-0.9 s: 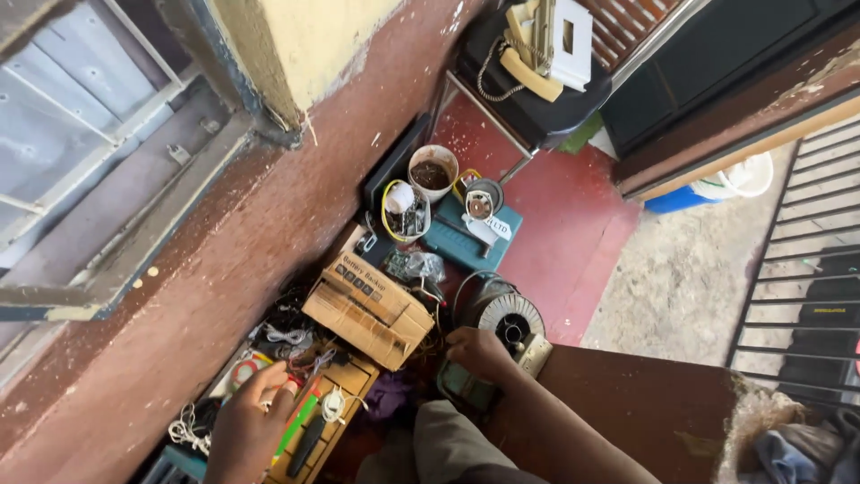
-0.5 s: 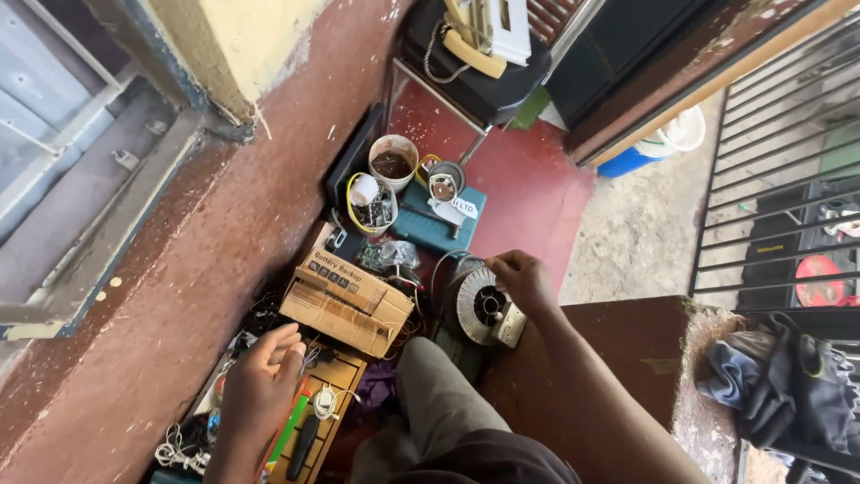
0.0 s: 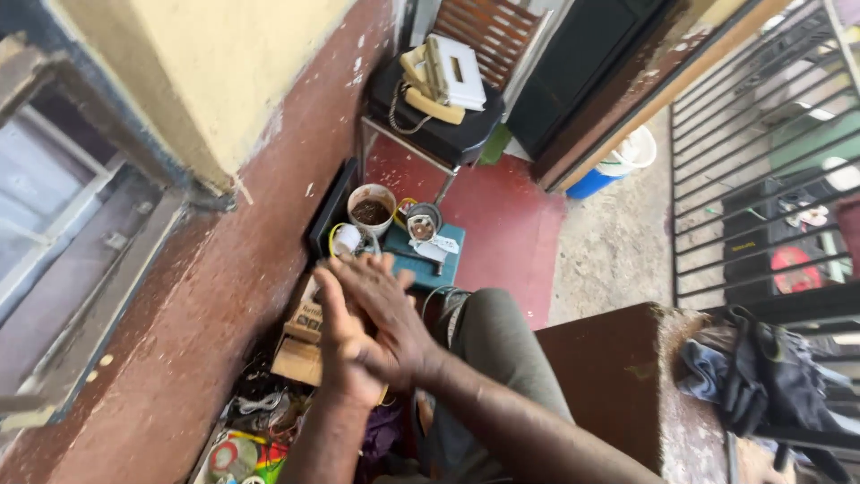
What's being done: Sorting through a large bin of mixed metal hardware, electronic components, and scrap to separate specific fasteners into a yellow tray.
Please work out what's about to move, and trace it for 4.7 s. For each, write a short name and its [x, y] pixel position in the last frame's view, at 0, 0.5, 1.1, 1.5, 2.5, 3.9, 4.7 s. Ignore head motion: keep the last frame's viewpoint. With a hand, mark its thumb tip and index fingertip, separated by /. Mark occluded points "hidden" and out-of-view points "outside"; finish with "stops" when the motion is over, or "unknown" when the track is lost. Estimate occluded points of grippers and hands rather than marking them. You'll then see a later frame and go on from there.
left hand: [307, 282]/[370, 252] [484, 264]/[478, 215] [610, 57]/[593, 69] [717, 6]/[699, 16] [717, 41]/[716, 48] [810, 63]/[799, 71] [790, 36]/[769, 43]
right hand: [344, 342]/[333, 262] [432, 240]/[390, 256] [654, 95]/[639, 100] [666, 62]/[660, 64] [711, 45]/[700, 43] [769, 89]/[749, 83] [747, 62]/[721, 59]

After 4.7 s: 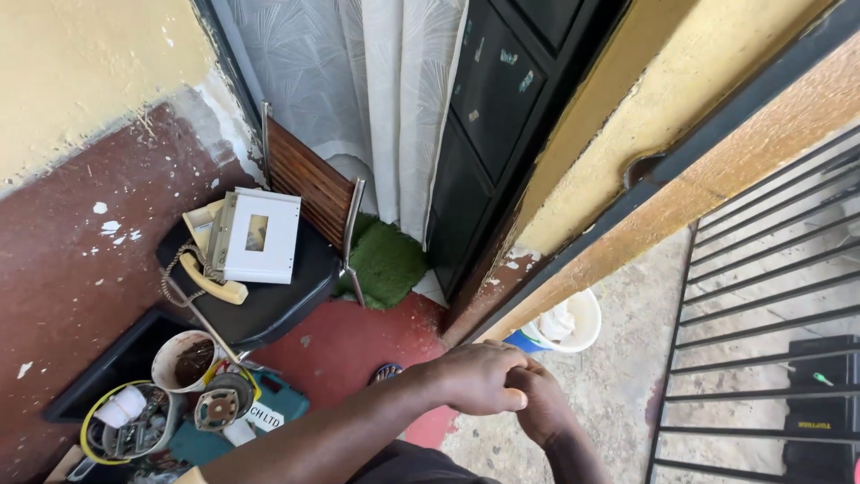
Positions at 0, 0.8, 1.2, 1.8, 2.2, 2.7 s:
left hand: [520, 396]/[526, 369] [463, 330]/[473, 305] [373, 287]/[383, 273] [265, 386]/[281, 349] [191, 406]/[211, 400] [126, 443]/[152, 417]
right hand: [502, 382]/[484, 349] [462, 327]/[452, 311] [395, 291]/[388, 292] [299, 364]/[300, 365] [238, 380]/[249, 379] [235, 376]/[234, 385]

